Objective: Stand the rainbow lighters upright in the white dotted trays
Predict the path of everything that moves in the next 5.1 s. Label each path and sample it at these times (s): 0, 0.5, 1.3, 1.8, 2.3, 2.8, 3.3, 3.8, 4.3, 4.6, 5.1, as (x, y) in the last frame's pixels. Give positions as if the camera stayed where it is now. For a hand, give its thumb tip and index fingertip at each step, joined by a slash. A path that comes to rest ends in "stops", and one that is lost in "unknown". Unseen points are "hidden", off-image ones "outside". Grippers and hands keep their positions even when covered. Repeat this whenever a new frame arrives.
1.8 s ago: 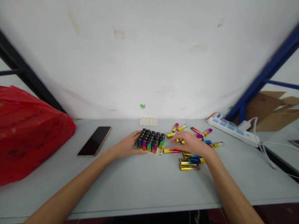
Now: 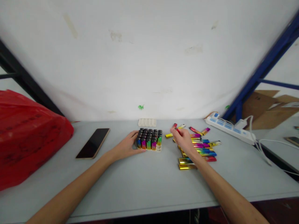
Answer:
red and gold lighter: (176, 132) (169, 136) (161, 142) (159, 143) (160, 143) (159, 143) (160, 143) (160, 142) (159, 143) (159, 142) hidden
silver and gold lighter: (169, 135) (169, 135) (169, 135) (169, 135) (172, 127) (170, 134) (169, 131) (170, 135) (170, 137) (169, 139) (158, 146)

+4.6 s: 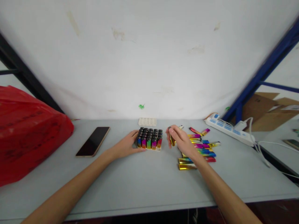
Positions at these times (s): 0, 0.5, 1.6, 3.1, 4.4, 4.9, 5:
white dotted tray filled with lighters: (149, 143) (150, 143) (150, 144) (150, 143) (167, 130) (172, 127) (172, 127)
silver and gold lighter: (171, 138) (160, 144) (159, 143) (159, 143) (174, 130) hidden hidden
silver and gold lighter: (180, 128) (180, 128) (177, 131) (173, 130) (185, 132) (185, 124) (184, 125)
red and gold lighter: (173, 129) (173, 129) (173, 130) hidden (180, 140) stops
left hand: (146, 150)/(146, 135) (146, 150)/(146, 135) (146, 150)/(146, 135) (146, 150)/(146, 135) (163, 136)/(159, 126) (154, 129)/(147, 119) (145, 129)/(141, 122)
right hand: (167, 128)/(167, 136) (155, 144)/(163, 145) (171, 130)/(169, 132) (165, 127)/(166, 130) (184, 133)/(184, 136) (180, 123)/(180, 128) (178, 123)/(178, 129)

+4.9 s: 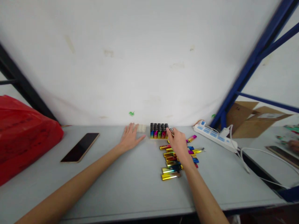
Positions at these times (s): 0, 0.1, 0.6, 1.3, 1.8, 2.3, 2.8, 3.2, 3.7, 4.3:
white dotted tray: (139, 128) (137, 129) (141, 155) (148, 152) (142, 155) (143, 154) (145, 154) stops
silver and gold lighter: (171, 131) (170, 132) (162, 137) (154, 143) (143, 150) (143, 150) (142, 150) (141, 148) stops
red and gold lighter: hidden hidden hidden (173, 140) (173, 140) (172, 141) (175, 141) (173, 133) (156, 137) (159, 141)
left hand: (145, 136)/(139, 126) (136, 136)/(132, 129) (134, 168)/(140, 157) (142, 166)/(143, 149) (140, 175)/(144, 152) (139, 172)/(142, 152) (138, 171)/(141, 153) (138, 169)/(140, 152) stops
right hand: (167, 130)/(168, 135) (166, 130)/(166, 136) (154, 132)/(162, 145) (149, 137)/(151, 145) (140, 149)/(144, 154) (168, 139)/(166, 142) (172, 141)/(174, 143) (170, 133)/(172, 134) (152, 134)/(155, 143) (153, 139)/(159, 148)

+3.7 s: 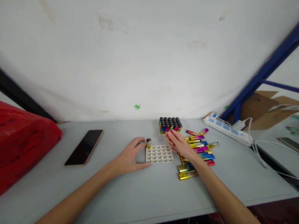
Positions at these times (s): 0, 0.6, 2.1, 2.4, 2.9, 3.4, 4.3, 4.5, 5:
white dotted tray: (159, 154) (159, 152) (160, 141) (160, 140) (160, 141) (161, 141) (160, 142) (159, 144) (157, 147)
red and gold lighter: (170, 134) (171, 137) (151, 134) (151, 134) (151, 134) (151, 134) (152, 135) stops
red and gold lighter: (192, 133) (192, 133) (192, 132) (192, 132) (187, 120) (172, 130) (168, 136) (162, 140) (156, 143)
left hand: (149, 165)/(148, 148) (149, 163)/(149, 146) (152, 148)/(151, 135) (152, 148)/(151, 134) (152, 148)/(151, 135) (152, 148)/(152, 135) (153, 150)/(152, 136) (154, 153)/(153, 138) (155, 155)/(154, 139)
right hand: (166, 131)/(166, 139) (163, 134)/(170, 143) (190, 128)/(191, 130) (192, 133)/(191, 133) (186, 123)/(185, 119) (165, 129)/(171, 135) (160, 135)/(165, 141) (157, 137)/(163, 144) (151, 142)/(154, 143)

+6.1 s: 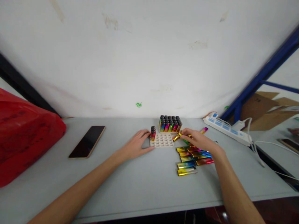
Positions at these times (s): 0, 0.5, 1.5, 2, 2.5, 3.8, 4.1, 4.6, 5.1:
green and gold lighter: (185, 138) (176, 132) (169, 136) (171, 138) (163, 139) (153, 138) stops
silver and gold lighter: hidden hidden (193, 139) (193, 139) (193, 139) (194, 139) (194, 143) (173, 126) (162, 142)
right hand: (178, 136)/(180, 137) (169, 128)/(176, 136) (160, 134)/(165, 140) (162, 137)/(169, 144) (157, 138)/(161, 143) (191, 137)/(190, 139) (190, 142)/(191, 143) (170, 124)/(173, 129) (155, 137)/(158, 139)

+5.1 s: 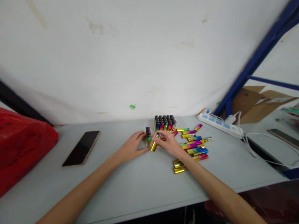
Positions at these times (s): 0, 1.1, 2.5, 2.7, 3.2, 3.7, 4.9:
silver and gold lighter: (156, 142) (160, 137) (149, 141) (149, 142) (146, 142) stops
green and gold lighter: (183, 129) (183, 129) (183, 129) (183, 129) (182, 129) (185, 121) (165, 133)
right hand: (149, 138)/(154, 140) (151, 136)/(159, 143) (145, 146)/(151, 146) (152, 138)/(158, 143) (183, 130)/(180, 129) (182, 120)/(183, 122) (158, 131)/(164, 139)

